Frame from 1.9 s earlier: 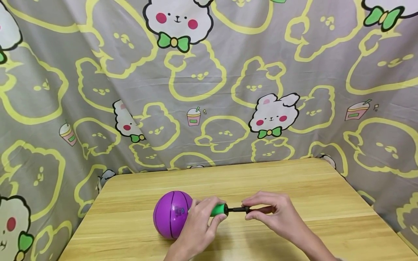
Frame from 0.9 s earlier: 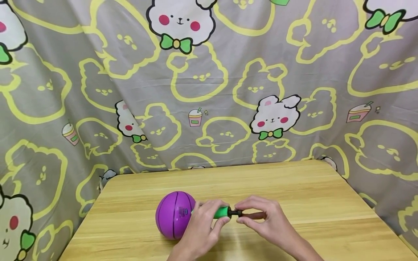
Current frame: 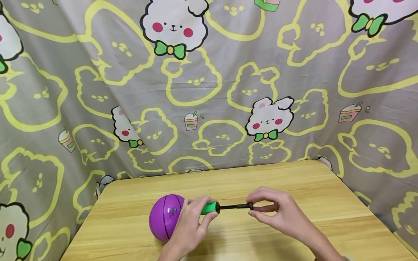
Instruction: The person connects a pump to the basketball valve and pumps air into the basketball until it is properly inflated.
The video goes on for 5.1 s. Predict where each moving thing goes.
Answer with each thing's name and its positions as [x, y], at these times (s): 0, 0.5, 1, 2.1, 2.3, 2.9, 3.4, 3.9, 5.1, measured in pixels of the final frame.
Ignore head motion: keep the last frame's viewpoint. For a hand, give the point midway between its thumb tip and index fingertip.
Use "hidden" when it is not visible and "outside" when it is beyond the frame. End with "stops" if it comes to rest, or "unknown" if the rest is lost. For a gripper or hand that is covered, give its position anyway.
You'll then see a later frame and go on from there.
left hand: [218, 210] [215, 208] [219, 209] [226, 216] [226, 216] [220, 211] [218, 209] [223, 213] [223, 213]
right hand: [249, 210] [257, 206] [257, 207] [231, 218] [233, 218] [251, 212] [258, 208] [241, 214] [245, 215]

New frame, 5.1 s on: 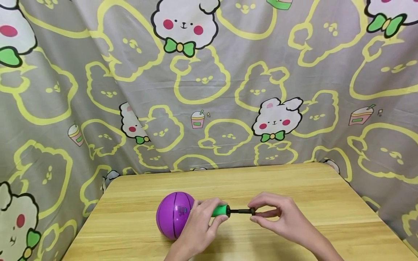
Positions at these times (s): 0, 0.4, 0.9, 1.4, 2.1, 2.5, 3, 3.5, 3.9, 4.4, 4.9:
left hand: [229, 213] [224, 209] [226, 208] [231, 213] [232, 215] [228, 212] [225, 209] [227, 210] [231, 213] [233, 217] [235, 220]
right hand: [251, 215] [264, 209] [263, 208] [246, 214] [240, 217] [250, 215] [268, 210] [262, 209] [249, 214] [240, 218] [244, 222]

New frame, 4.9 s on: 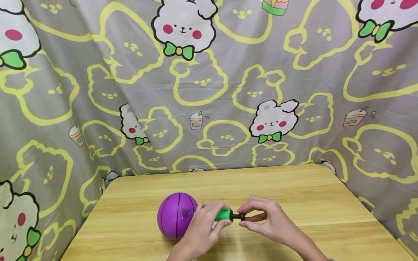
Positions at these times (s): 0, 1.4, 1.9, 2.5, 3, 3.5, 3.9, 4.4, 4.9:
green hand pump with black plunger: [224, 215] [217, 206] [220, 210] [222, 213] [220, 210] [218, 207] [218, 206] [218, 207] [221, 210]
left hand: [232, 218] [224, 209] [228, 213] [230, 216] [227, 212] [224, 210] [224, 209] [224, 209] [229, 213]
right hand: [240, 220] [257, 209] [242, 214] [238, 220] [249, 216] [261, 212] [265, 208] [256, 209] [243, 215]

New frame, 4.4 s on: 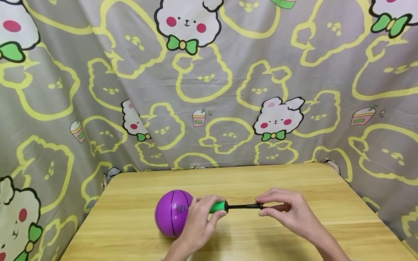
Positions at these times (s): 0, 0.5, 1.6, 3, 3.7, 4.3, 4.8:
small purple basketball: [175, 213] [178, 214] [184, 209] [189, 207] stops
green hand pump with black plunger: [221, 207] [224, 210] [225, 208] [228, 209] [228, 209] [229, 209] [234, 211]
left hand: [228, 208] [233, 213] [196, 211] [201, 211] stops
right hand: [260, 210] [247, 215] [247, 211] [208, 211] [207, 211] [207, 212] [212, 213]

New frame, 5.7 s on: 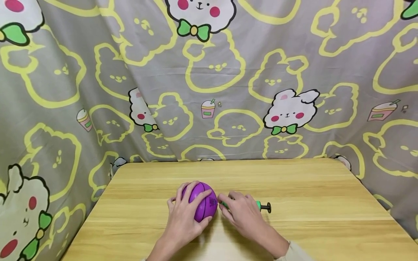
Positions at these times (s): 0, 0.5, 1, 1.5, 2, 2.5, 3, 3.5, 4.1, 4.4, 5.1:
small purple basketball: [199, 202] [201, 202] [201, 202] [198, 201] [200, 200] [203, 200] [204, 200] [208, 200] [216, 200] [219, 199] [221, 199]
green hand pump with black plunger: [244, 206] [247, 205] [249, 207] [262, 209] [271, 209] [271, 211] [270, 211] [269, 210] stops
left hand: [211, 207] [213, 207] [213, 207] [211, 204] [209, 203] [211, 203] [210, 201] [214, 204] [217, 202] [220, 203] [223, 201]
right hand: [220, 205] [224, 207] [225, 207] [237, 206] [260, 196] [263, 198] stops

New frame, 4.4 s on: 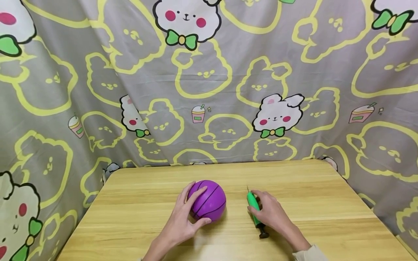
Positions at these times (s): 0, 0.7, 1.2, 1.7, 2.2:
small purple basketball: [207, 201] [210, 200] [212, 197] [216, 196] [218, 199]
left hand: [209, 204] [212, 203] [214, 201] [217, 197] [220, 199]

